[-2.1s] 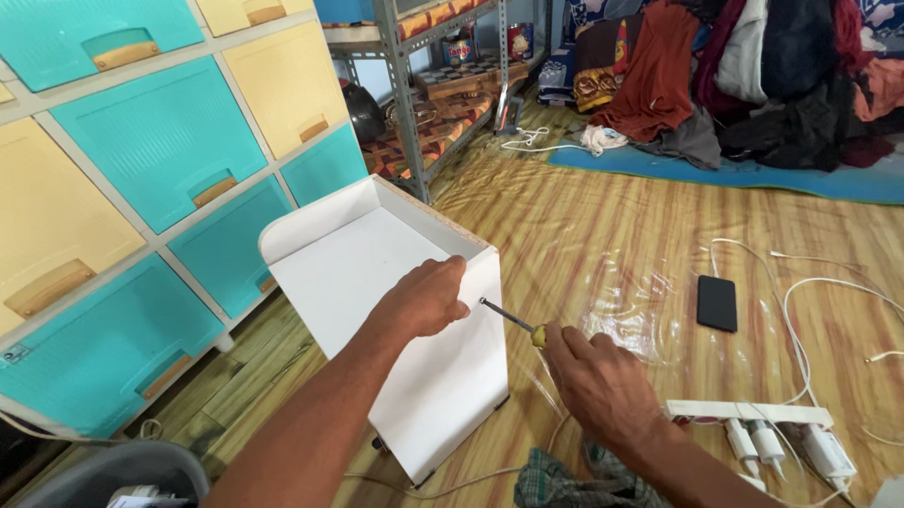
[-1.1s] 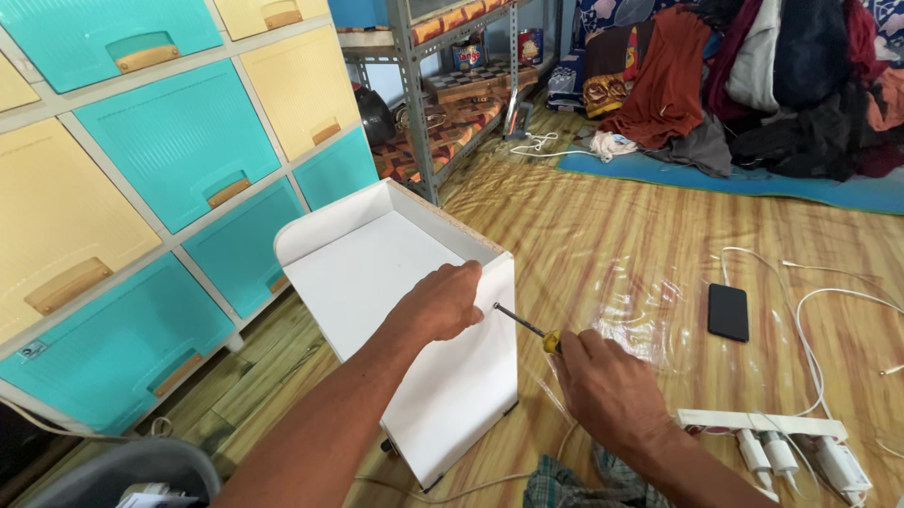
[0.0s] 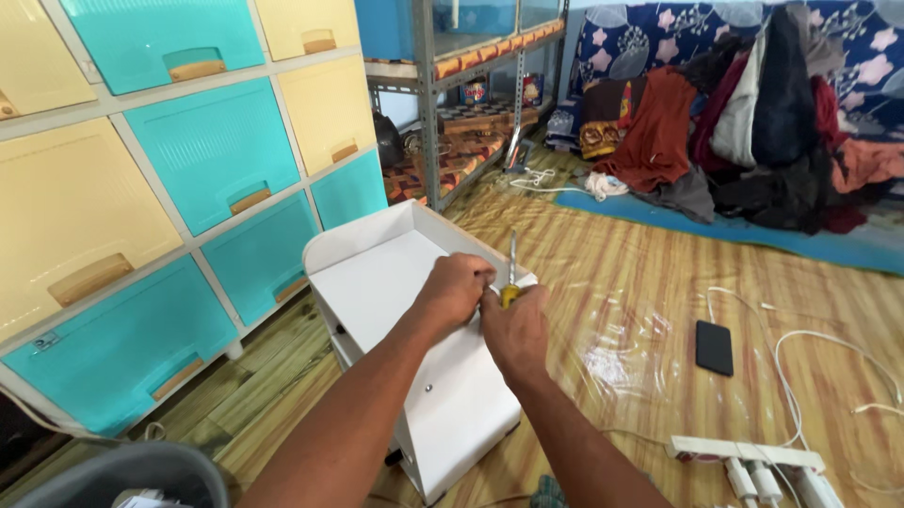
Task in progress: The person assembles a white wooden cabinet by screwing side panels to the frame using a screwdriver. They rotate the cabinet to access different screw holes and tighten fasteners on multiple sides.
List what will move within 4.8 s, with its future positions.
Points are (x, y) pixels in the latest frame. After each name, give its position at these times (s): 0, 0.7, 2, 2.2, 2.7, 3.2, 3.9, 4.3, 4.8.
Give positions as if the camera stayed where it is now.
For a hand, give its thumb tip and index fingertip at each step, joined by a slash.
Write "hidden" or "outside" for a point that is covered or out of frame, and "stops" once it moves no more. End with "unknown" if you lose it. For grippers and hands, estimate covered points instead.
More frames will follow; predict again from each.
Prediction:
white wooden cabinet: (421, 341) (412, 306) (478, 281) (469, 294) (483, 305) (478, 313) (488, 304) (504, 303) (503, 304)
yellow and green screwdriver: (510, 294) (533, 241) (518, 195) (526, 222) (504, 254) (540, 272) (575, 307) (597, 310) (601, 327)
left hand: (487, 276)/(488, 273) (515, 241)/(516, 229) (448, 202)/(443, 210) (431, 204)/(428, 210) (429, 223)/(427, 229) (514, 273)/(495, 281) (550, 332)/(534, 316) (565, 333)/(588, 294) (605, 319)/(583, 316)
right hand: (480, 276)/(520, 283) (513, 250)/(540, 260) (527, 204)/(529, 198) (521, 233)/(526, 224) (488, 265)/(506, 264) (535, 287)/(549, 291) (573, 304)/(561, 315) (595, 305)/(588, 320) (612, 315)/(593, 324)

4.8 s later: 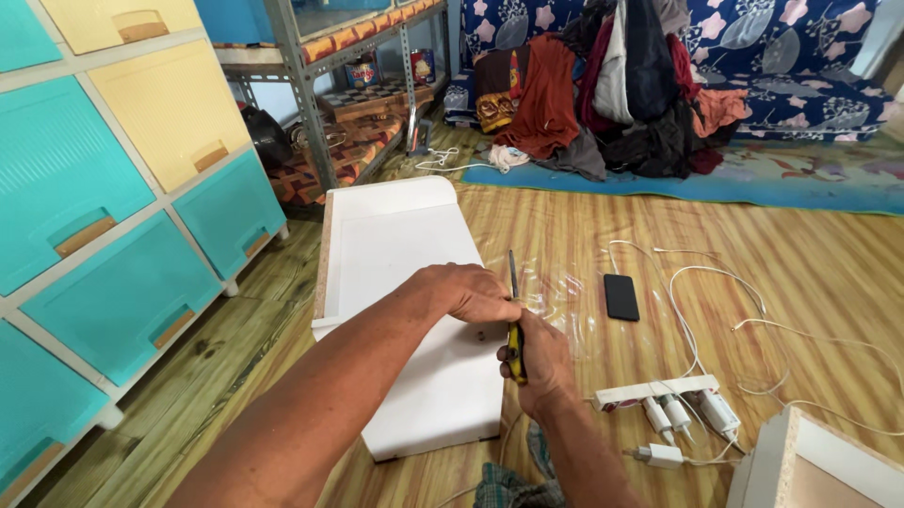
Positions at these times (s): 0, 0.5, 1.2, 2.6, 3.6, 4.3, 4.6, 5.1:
yellow and green screwdriver: (516, 323) (527, 373) (518, 423) (519, 416) (516, 415) (527, 410) (520, 415) (520, 414)
left hand: (517, 316)/(498, 313) (536, 302)/(521, 298) (535, 304)/(521, 296) (532, 307)/(521, 297) (536, 308)/(526, 301) stops
right hand: (524, 309)/(508, 321) (522, 383)/(512, 385) (512, 435)/(506, 448) (509, 437)/(536, 424) (514, 441)/(533, 419) (529, 450)/(558, 432) (522, 458)/(559, 424) (515, 459)/(553, 439)

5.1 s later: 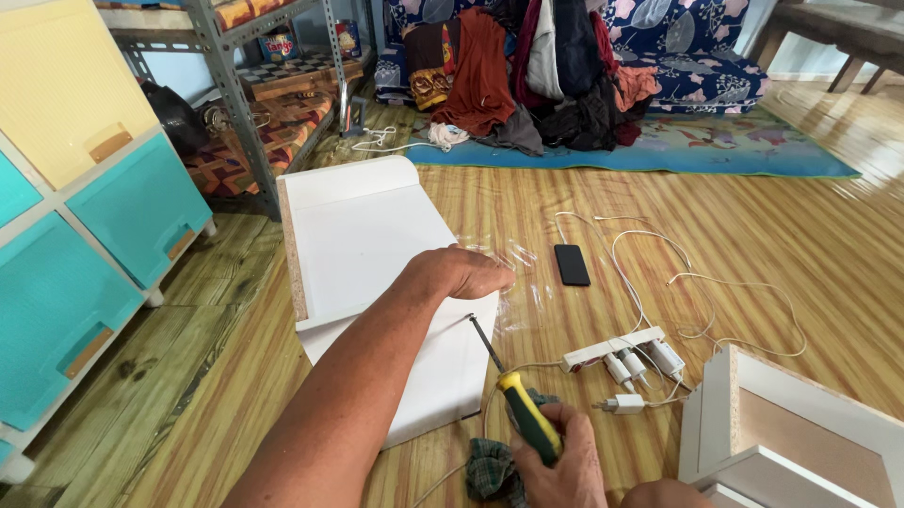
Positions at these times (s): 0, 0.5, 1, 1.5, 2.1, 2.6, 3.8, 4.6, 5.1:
right hand: (511, 427)/(544, 402) (545, 415)/(536, 439) (509, 430)/(540, 404) (519, 419)/(524, 417) (527, 404)/(519, 421) (509, 406)/(517, 410) (502, 390)/(493, 404) (494, 405)/(508, 404) (501, 384)/(489, 403)

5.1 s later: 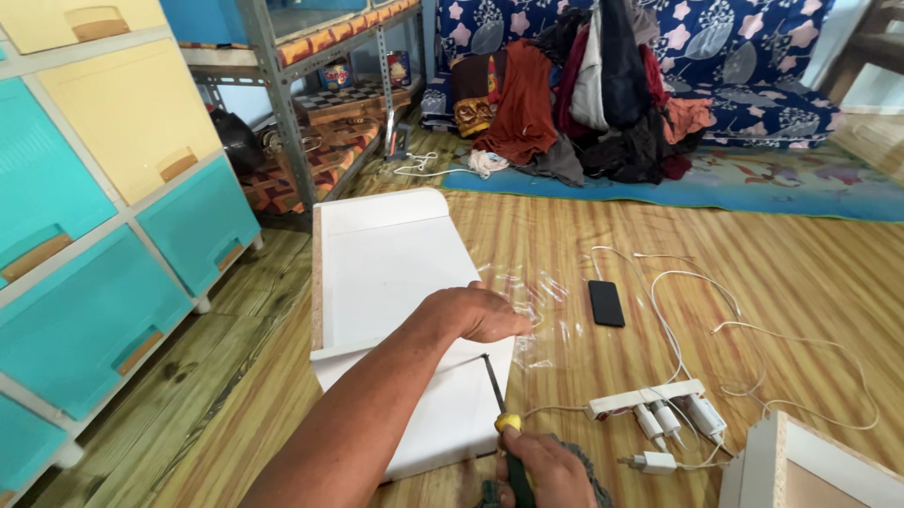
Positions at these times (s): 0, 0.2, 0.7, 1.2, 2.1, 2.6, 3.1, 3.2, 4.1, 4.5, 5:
white wooden cabinet: (410, 334) (405, 335) (406, 334) (405, 340) (404, 337) (393, 338) (376, 345) (375, 342) (367, 343) (365, 333) (362, 326)
yellow and green screwdriver: (508, 423) (504, 426) (508, 424) (508, 430) (508, 428) (486, 436) (426, 460) (425, 458) (473, 439) (477, 393) (456, 393)
left hand: (527, 325)/(509, 322) (526, 326)/(509, 320) (521, 329)/(506, 326) (522, 329)/(507, 327) (520, 335)/(503, 325) (503, 342)/(486, 335) (449, 297)/(447, 280) (438, 293)/(433, 274) (432, 305)/(422, 298) (436, 305)/(427, 296) (444, 300)/(432, 289)
right hand: (515, 431)/(502, 448) (511, 430)/(497, 448) (521, 428)/(506, 447) (504, 431)/(498, 448) (515, 418)/(489, 438) (489, 423)/(468, 444) (411, 460)/(411, 456) (414, 455)/(406, 455) (457, 442)/(460, 438) (457, 394)/(464, 385) (439, 400)/(446, 401)

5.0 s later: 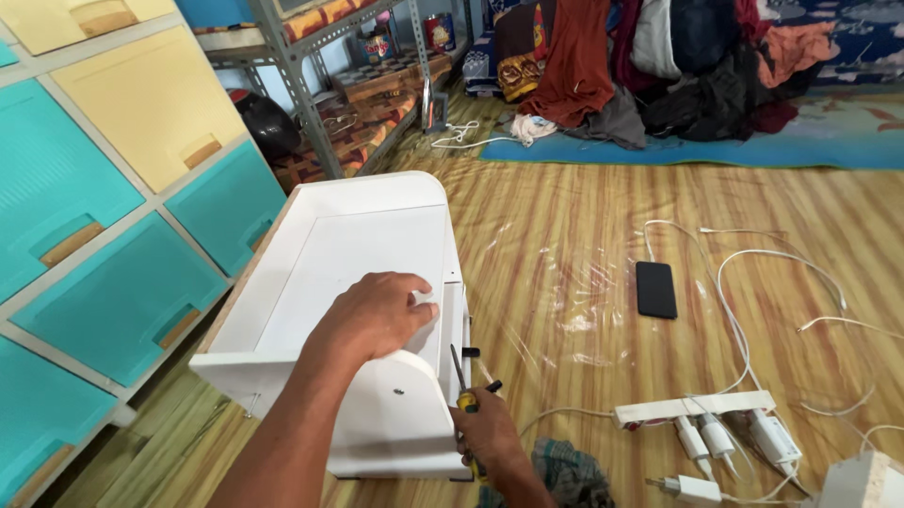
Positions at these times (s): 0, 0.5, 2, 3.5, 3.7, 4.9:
white wooden cabinet: (353, 332) (340, 347) (331, 346) (345, 372) (353, 376) (352, 378)
yellow and green screwdriver: (468, 402) (434, 438) (465, 348) (491, 361) (515, 381) (499, 381)
left hand: (431, 308)/(425, 293) (365, 292)/(366, 287) (435, 369)/(456, 375) (449, 382)/(461, 373) (452, 392)/(463, 382) (458, 390)/(467, 382)
right hand: (446, 410)/(456, 410) (408, 434)/(420, 438) (448, 343)/(465, 339) (481, 369)/(496, 368) (508, 386)/(498, 366) (488, 388)/(495, 360)

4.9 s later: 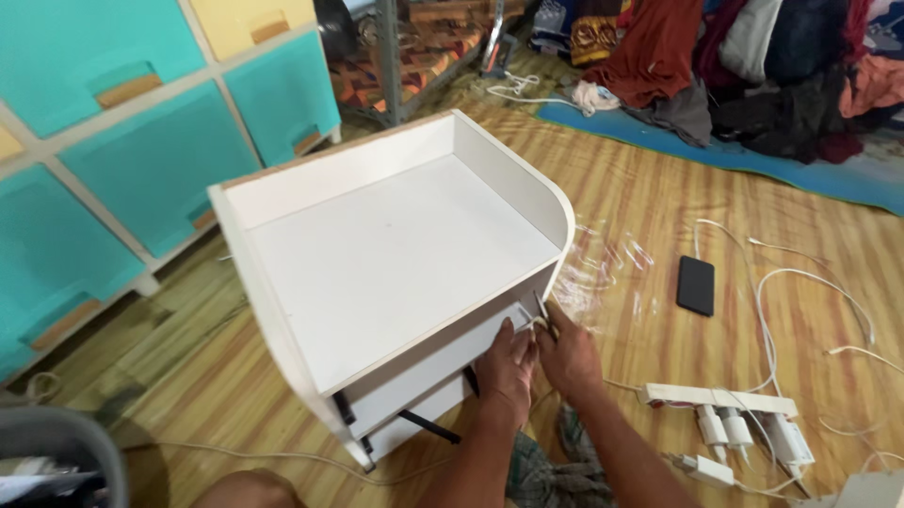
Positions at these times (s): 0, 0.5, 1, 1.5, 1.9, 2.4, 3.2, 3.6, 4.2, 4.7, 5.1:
white wooden cabinet: (403, 289) (414, 284) (411, 286) (410, 281) (427, 270) (436, 267) (442, 298) (481, 285) (497, 308) (510, 313) (510, 306)
yellow and green screwdriver: (549, 323) (478, 384) (452, 432) (444, 450) (433, 444) (485, 417) (532, 378) (614, 341) (653, 345) (523, 333) (573, 354)
left hand: (506, 323)/(510, 318) (451, 390)/(462, 408) (395, 462)/(383, 468) (333, 420)/(358, 440) (366, 412)/(387, 426) (414, 411)/(434, 425) (465, 363)/(425, 335) (561, 351)/(498, 325) (623, 337)/(588, 288) (482, 274)/(465, 253) (550, 284)/(502, 266)
right hand: (538, 327)/(547, 303) (456, 370)/(465, 379) (427, 398)/(424, 401) (421, 426)/(419, 422) (430, 388)/(420, 403) (475, 379)/(471, 385) (504, 349)/(497, 355) (590, 321)/(590, 318) (639, 293)/(642, 294) (483, 289)/(492, 278) (576, 314)/(571, 285)

